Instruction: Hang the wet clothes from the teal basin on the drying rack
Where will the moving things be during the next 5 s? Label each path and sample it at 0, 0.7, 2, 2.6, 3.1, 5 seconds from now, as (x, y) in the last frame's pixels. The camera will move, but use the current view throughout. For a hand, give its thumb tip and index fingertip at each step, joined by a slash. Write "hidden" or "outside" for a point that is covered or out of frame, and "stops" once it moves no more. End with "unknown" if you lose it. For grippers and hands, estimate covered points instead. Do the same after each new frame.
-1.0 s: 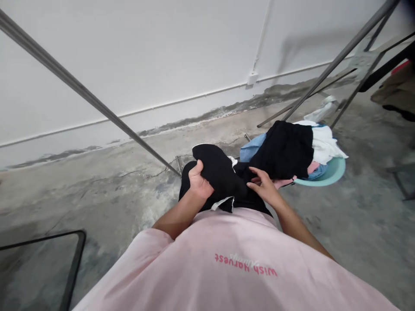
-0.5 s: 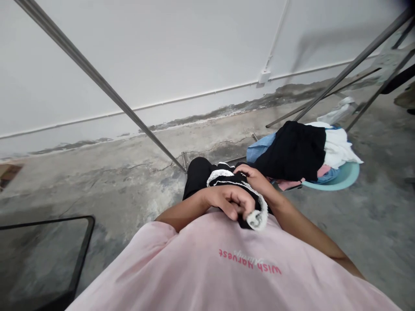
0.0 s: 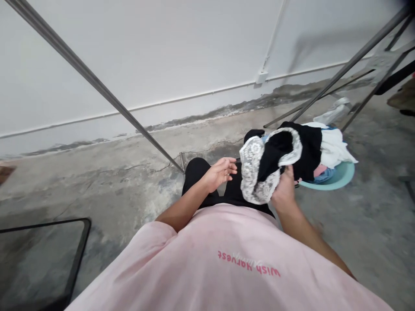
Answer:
black top with white lace trim: (235, 185) (235, 177) (256, 178) (245, 177) (251, 180) (244, 186)
left hand: (233, 163)/(236, 163) (234, 168)/(229, 164) (233, 173)/(233, 159) (218, 158)/(227, 161) (225, 167)/(224, 165) (229, 176)/(230, 178)

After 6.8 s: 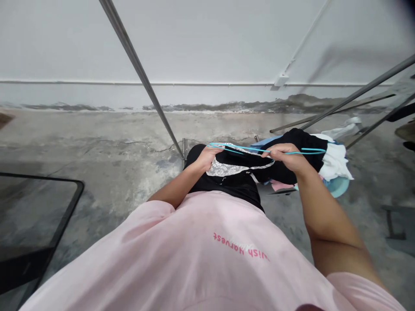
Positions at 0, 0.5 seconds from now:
left hand: (226, 149)/(224, 147) (208, 136)/(213, 131)

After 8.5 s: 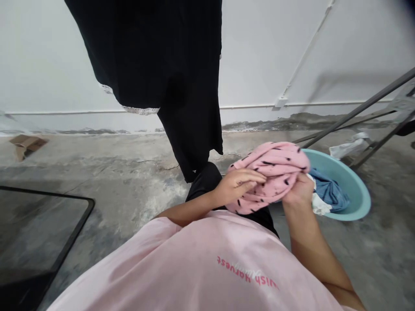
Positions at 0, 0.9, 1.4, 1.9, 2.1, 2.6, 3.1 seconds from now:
pink sweater with black dashes: (269, 175) (282, 181) (251, 189) (262, 187) (270, 186) (259, 193) (257, 198)
left hand: (258, 183)/(264, 181) (232, 157)/(236, 160) (238, 167)/(241, 167) (235, 179)/(235, 176) (228, 157)/(228, 157) (245, 184)/(252, 184) (251, 187)/(254, 189)
right hand: (288, 168)/(287, 162) (323, 172)/(319, 169) (283, 177)/(290, 159) (312, 149)/(306, 157) (334, 146)/(329, 162) (310, 132)/(311, 131) unknown

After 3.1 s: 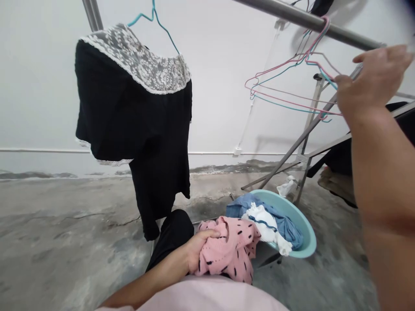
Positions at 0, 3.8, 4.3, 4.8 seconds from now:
pink sweater with black dashes: (228, 248) (225, 223) (233, 227) (244, 237)
pink wire hanger: (321, 78) hidden (255, 201) (260, 203)
left hand: (222, 235)/(225, 237) (192, 182)/(195, 179) (185, 183)/(191, 177) (207, 207)/(210, 183)

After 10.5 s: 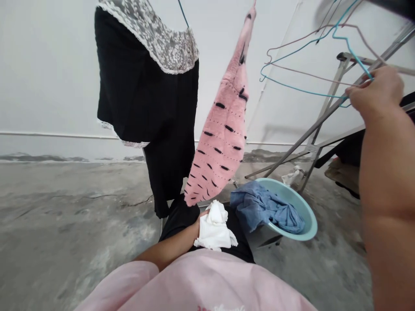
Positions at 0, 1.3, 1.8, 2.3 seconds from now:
small white garment with blue trim: (215, 228) (222, 210) (232, 204) (245, 212)
teal wire hanger: (324, 65) (257, 188) (255, 176) (259, 171)
left hand: (215, 207)/(222, 212) (219, 191)/(225, 194) unknown
right hand: (344, 86)/(360, 91) (256, 183)/(251, 183) (254, 193)/(260, 191) (258, 202)/(261, 197)

